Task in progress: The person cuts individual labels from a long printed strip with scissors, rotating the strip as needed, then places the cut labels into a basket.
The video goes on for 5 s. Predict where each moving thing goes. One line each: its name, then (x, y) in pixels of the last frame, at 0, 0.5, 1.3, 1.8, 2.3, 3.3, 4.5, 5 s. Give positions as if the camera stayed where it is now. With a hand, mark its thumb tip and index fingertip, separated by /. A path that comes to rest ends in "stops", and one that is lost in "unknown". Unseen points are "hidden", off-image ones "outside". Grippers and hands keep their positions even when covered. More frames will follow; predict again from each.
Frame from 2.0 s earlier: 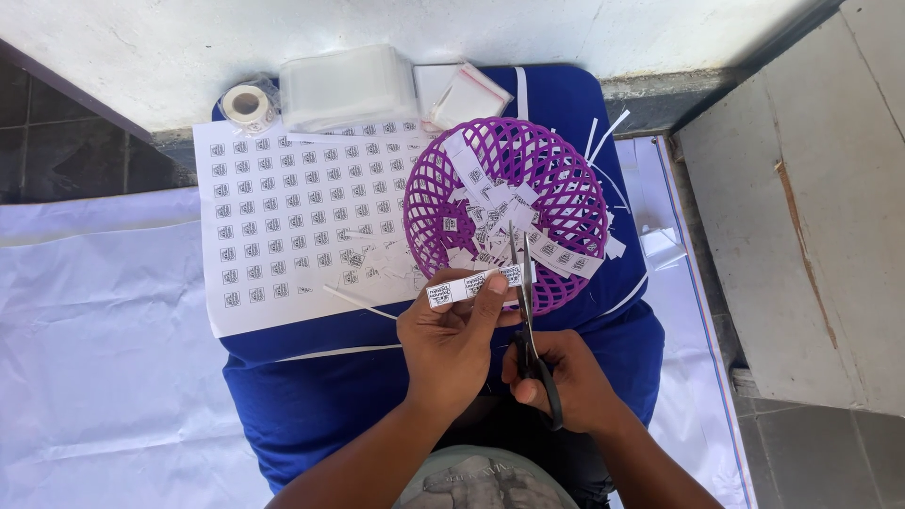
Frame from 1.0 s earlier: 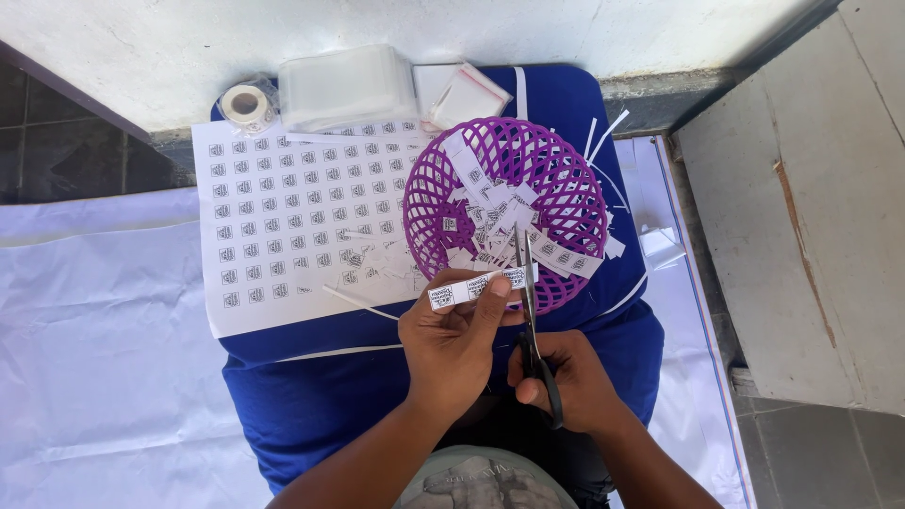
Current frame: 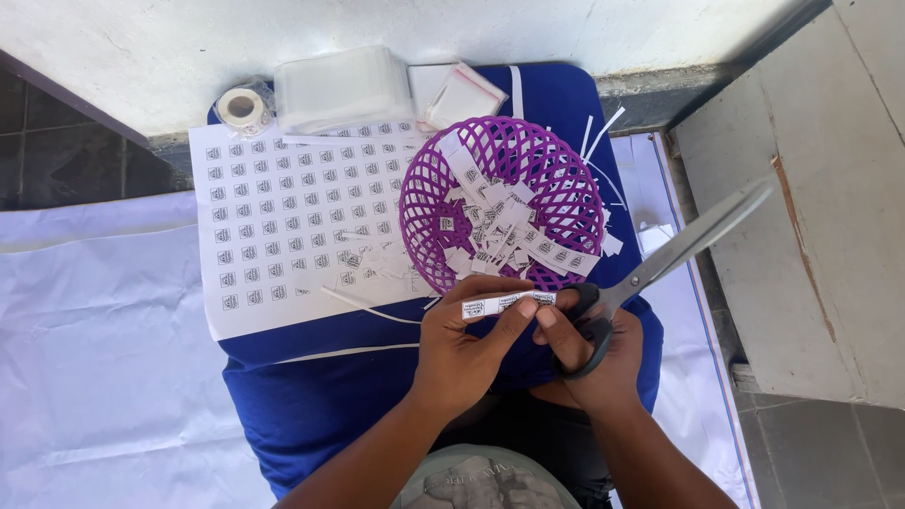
black-handled scissors: (622, 290) (560, 310) (534, 341) (535, 339) (534, 330) (528, 330) (533, 338) (538, 339)
printed white label strip: (509, 301) (483, 281) (500, 292) (502, 288) (501, 286) (478, 267) (485, 278) (500, 289)
left hand: (534, 306)/(534, 294) (495, 299)/(489, 284) (509, 306)/(511, 299) (511, 303)/(512, 301) (509, 300)/(511, 296) (475, 271)/(501, 267) (481, 282)/(517, 248) (498, 294)/(533, 263)
right hand: (546, 312)/(546, 308) (522, 383)/(512, 349) (522, 411)/(502, 367) (524, 409)/(506, 370) (523, 403)/(514, 376) (507, 389)/(512, 374) (525, 406)/(517, 388) (530, 409)/(521, 388)

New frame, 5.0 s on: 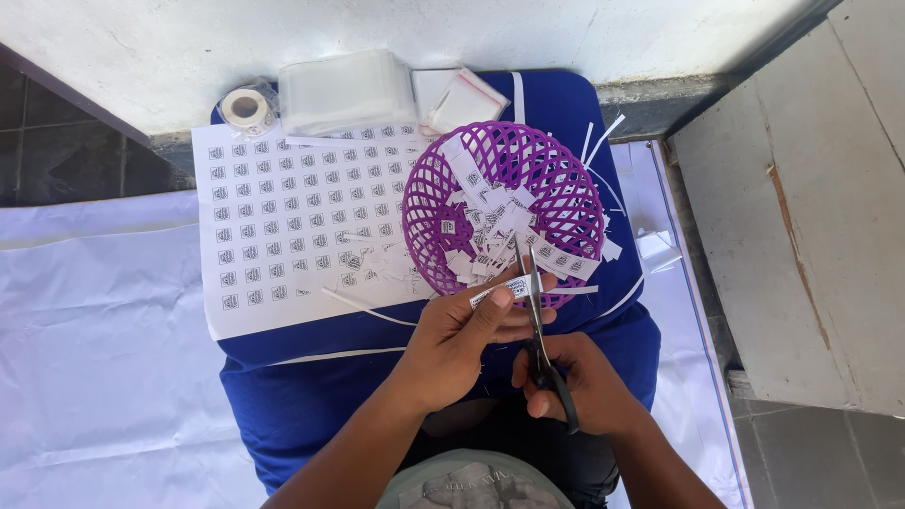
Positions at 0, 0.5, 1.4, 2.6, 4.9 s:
printed white label strip: (503, 290) (509, 293) (511, 295) (510, 292) (478, 265)
left hand: (502, 295)/(536, 265) (508, 299)/(540, 265) (509, 301)/(543, 272) (508, 299)/(541, 271) (495, 269)/(477, 246)

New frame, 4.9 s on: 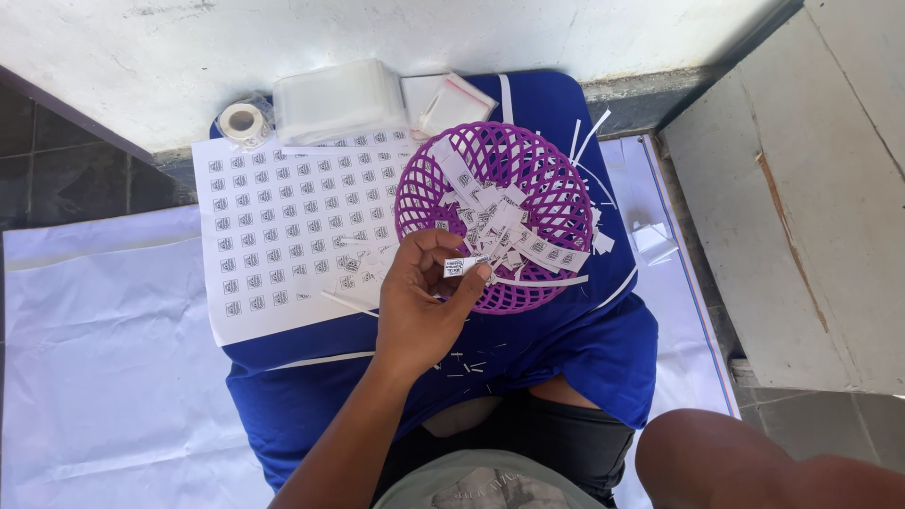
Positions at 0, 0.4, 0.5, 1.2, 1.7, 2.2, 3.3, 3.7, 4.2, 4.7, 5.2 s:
black-handled scissors: hidden hidden (829, 380) (536, 335) (533, 337) (530, 339) (527, 330) (528, 332) (520, 342) (513, 349) (508, 347)
printed white label strip: (465, 266) (464, 260) (469, 261) (465, 255) (481, 252) (494, 243) (517, 278) (518, 279) (506, 286) (494, 291) (491, 292)
left hand: (482, 269)/(464, 248) (474, 267)/(476, 254) (471, 267)/(479, 250) (464, 270)/(460, 250) (468, 267)/(470, 250) (466, 254)/(450, 207) (494, 285)/(460, 223) (495, 287)/(459, 223) (445, 259)/(524, 241) (443, 251)/(520, 247) (452, 254)/(518, 248)

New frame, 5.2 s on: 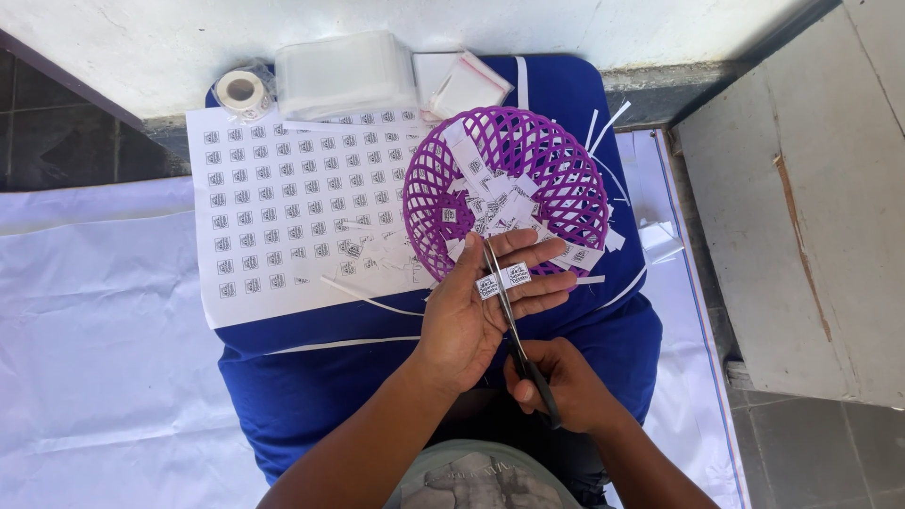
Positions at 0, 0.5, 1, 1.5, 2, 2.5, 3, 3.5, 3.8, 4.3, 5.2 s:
black-handled scissors: (515, 336) (513, 338) (514, 338) (518, 356) (535, 352) stops
printed white label strip: (503, 280) (502, 280) (498, 279) (484, 261) (482, 257) (488, 260) (493, 267) stops
left hand: (464, 238)/(535, 236) (464, 239)/(535, 236) (453, 235)/(525, 232) (432, 228)/(497, 214) (438, 229)/(493, 211) (456, 236)/(502, 215) (464, 242)/(510, 221) (469, 244)/(516, 226) stops
right hand: (517, 391)/(517, 397) (514, 388)/(518, 398) (511, 394)/(518, 399) (520, 419)/(536, 416) (541, 410)/(553, 420) (548, 408)/(561, 420) (549, 403)/(551, 416) (554, 403)/(559, 419) stops

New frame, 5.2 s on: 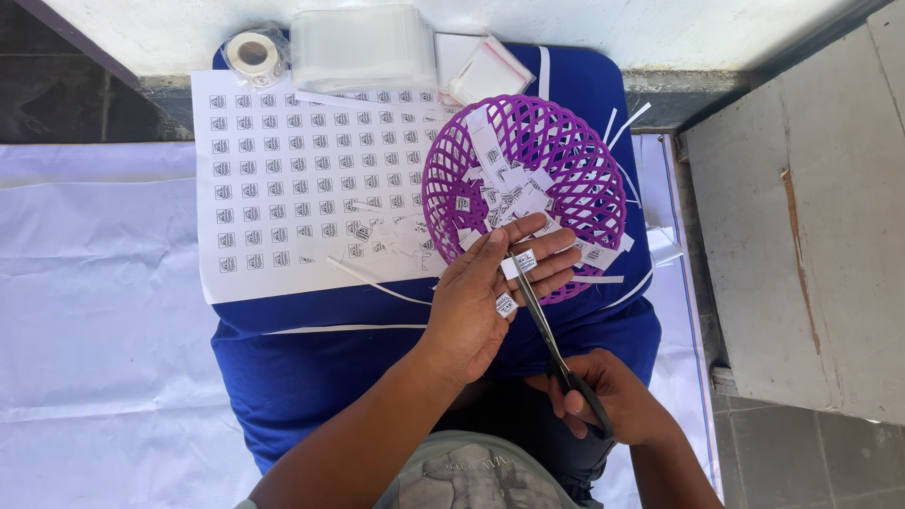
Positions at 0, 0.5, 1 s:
right hand: (569, 401)/(565, 414) (565, 397)/(562, 411) (555, 385)/(560, 403)

